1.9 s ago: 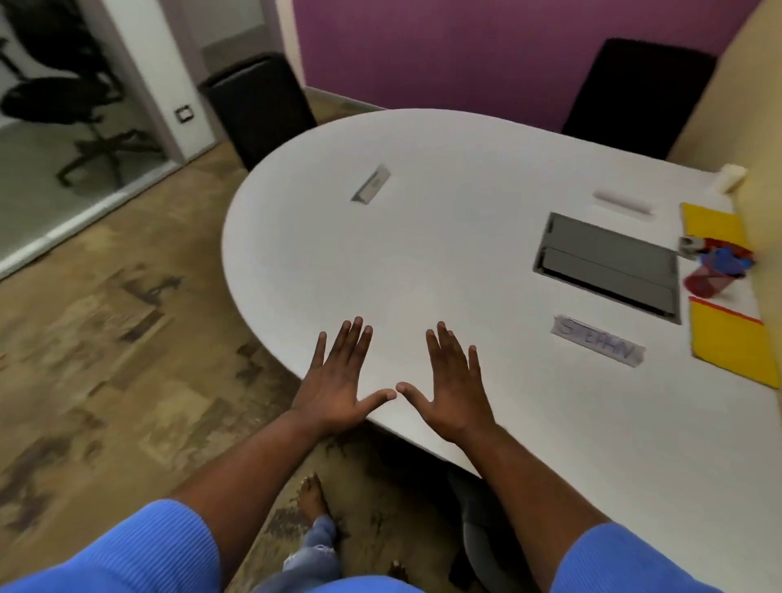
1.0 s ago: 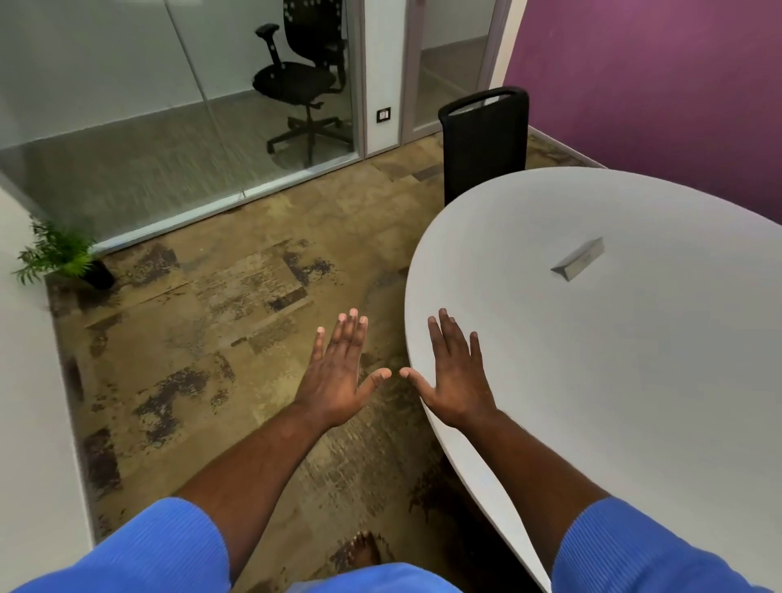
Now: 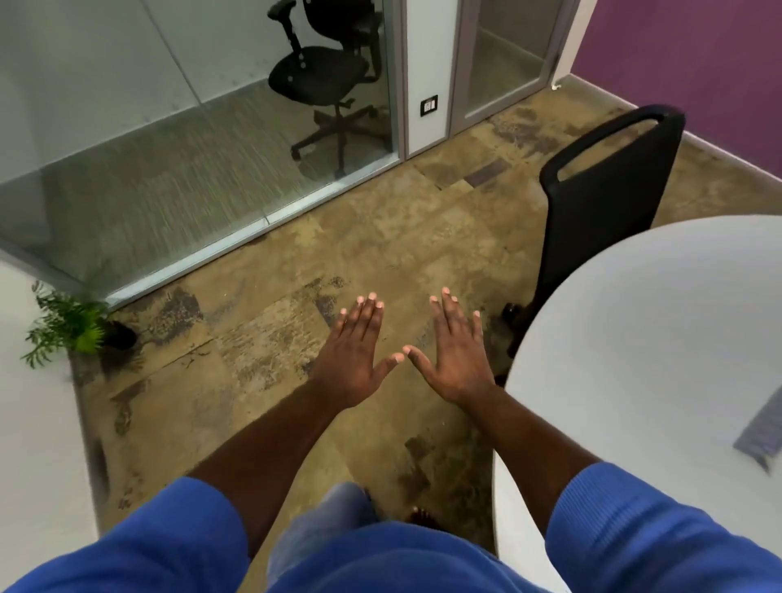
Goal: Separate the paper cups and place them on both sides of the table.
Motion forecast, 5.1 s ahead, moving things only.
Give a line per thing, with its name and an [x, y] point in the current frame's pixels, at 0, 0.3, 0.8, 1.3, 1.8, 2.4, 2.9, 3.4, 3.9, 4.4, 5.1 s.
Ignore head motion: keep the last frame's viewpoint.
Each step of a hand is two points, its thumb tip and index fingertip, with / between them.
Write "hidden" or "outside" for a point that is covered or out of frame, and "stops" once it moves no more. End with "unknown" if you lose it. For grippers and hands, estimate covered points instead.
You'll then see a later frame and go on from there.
left hand: [400, 354]/[377, 305] [401, 242]/[391, 207] [444, 137]/[445, 113] [525, 65]/[534, 44] [618, 34]/[640, 21] [774, 39]/outside outside outside outside outside unknown
right hand: [408, 345]/[437, 297] [413, 237]/[444, 208] [448, 137]/[482, 122] [541, 66]/[577, 63] [632, 40]/[673, 42] outside outside outside outside outside outside

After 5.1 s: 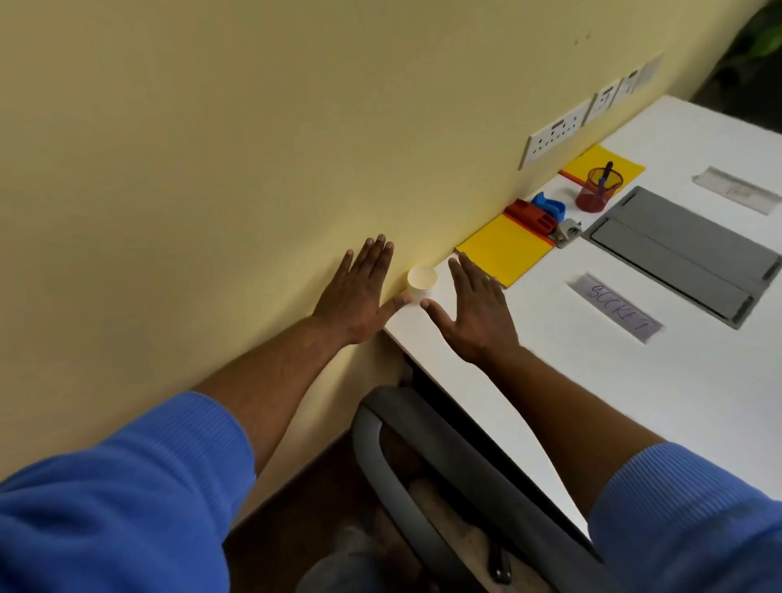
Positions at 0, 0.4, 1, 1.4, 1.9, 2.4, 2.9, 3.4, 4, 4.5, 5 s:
white paper cup: [420, 282] [420, 282] [430, 285] [460, 278] [590, 321] [773, 420] [781, 395] outside [775, 365] [750, 356] [752, 357]
white paper cup: hidden hidden hidden hidden hidden hidden [756, 408] outside [740, 403] [737, 394] outside
left hand: [408, 294]/[386, 244] [418, 308]/[400, 266] [423, 299]/[421, 275] [456, 296]/[451, 258] [591, 355]/[583, 297] outside/[768, 382] outside outside [765, 427]/[715, 375] [760, 417]/[715, 369] outside
right hand: [424, 296]/[455, 258] [418, 289]/[451, 266] [416, 293]/[446, 263] [443, 277]/[481, 251] [576, 329]/[629, 289] outside outside outside [773, 372]/outside [747, 365]/[777, 336] outside

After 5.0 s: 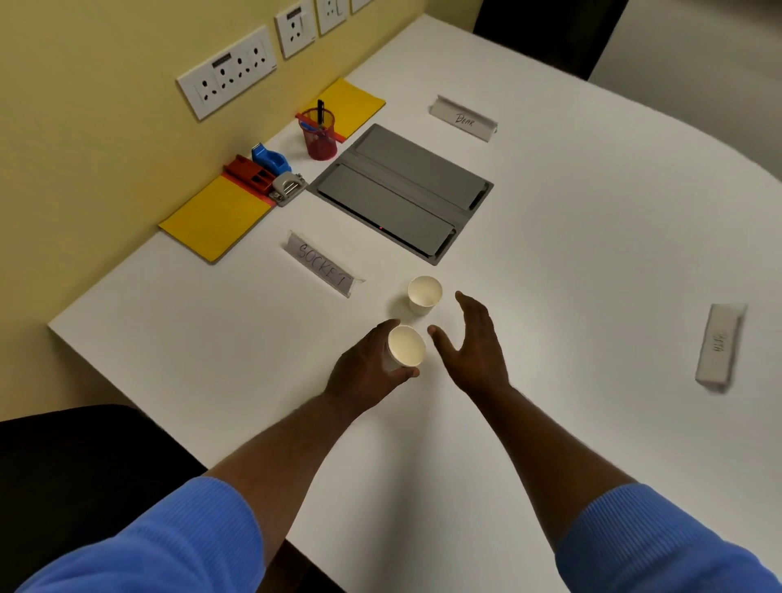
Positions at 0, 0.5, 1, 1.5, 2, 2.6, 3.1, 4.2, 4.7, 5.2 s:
white paper cup: [404, 348] [486, 433] outside outside outside outside outside outside outside outside
left hand: [422, 376]/[395, 322] [490, 461]/[477, 380] outside/[715, 566] outside outside outside outside outside outside outside
right hand: [432, 331]/[461, 297] [471, 450]/[500, 405] outside outside outside outside outside outside outside outside

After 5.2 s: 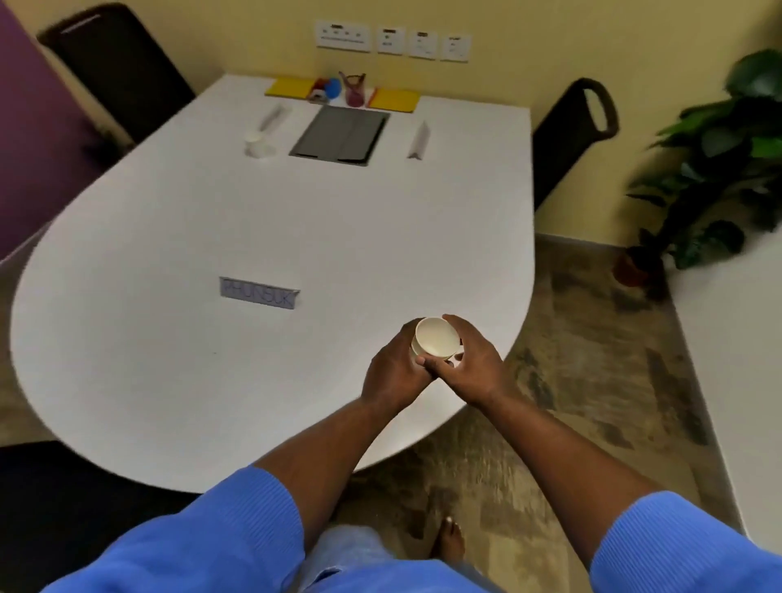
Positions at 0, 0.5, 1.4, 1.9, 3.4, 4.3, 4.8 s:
white paper cup: [436, 340] [366, 267] [336, 272] stops
white paper cup: hidden [356, 299] [317, 303] [319, 293] [548, 208] [558, 88] [554, 69]
left hand: [449, 358]/[428, 320] [381, 302]/[349, 284] [337, 301]/[301, 295] [340, 293]/[302, 286] [564, 218]/[522, 194] [572, 96]/[547, 84] [567, 72]/[544, 68]
right hand: [418, 353]/[439, 315] [354, 271]/[366, 250] [331, 281]/[337, 257] [343, 284]/[348, 250] [550, 209]/[543, 182] [557, 95]/[552, 69] [559, 74]/[542, 55]

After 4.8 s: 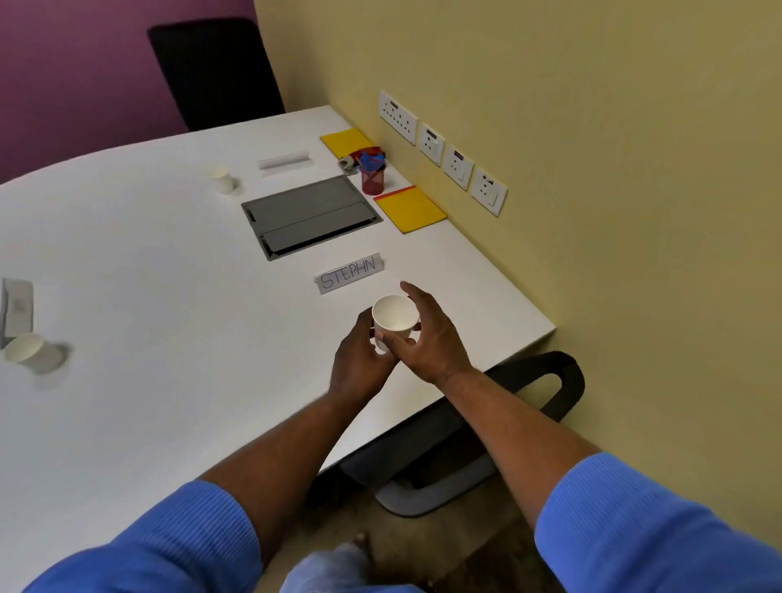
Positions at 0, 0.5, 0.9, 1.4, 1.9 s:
white paper cup: [395, 318] [424, 278] [431, 274] [433, 253] [418, 235]
left hand: [412, 338]/[388, 305] [441, 295]/[415, 266] [442, 286]/[409, 267] [425, 310]/[393, 294] [421, 313]/[392, 297]
right hand: [379, 333]/[404, 283] [416, 296]/[431, 254] [425, 284]/[429, 256] [425, 263]/[435, 238] [407, 243]/[422, 226]

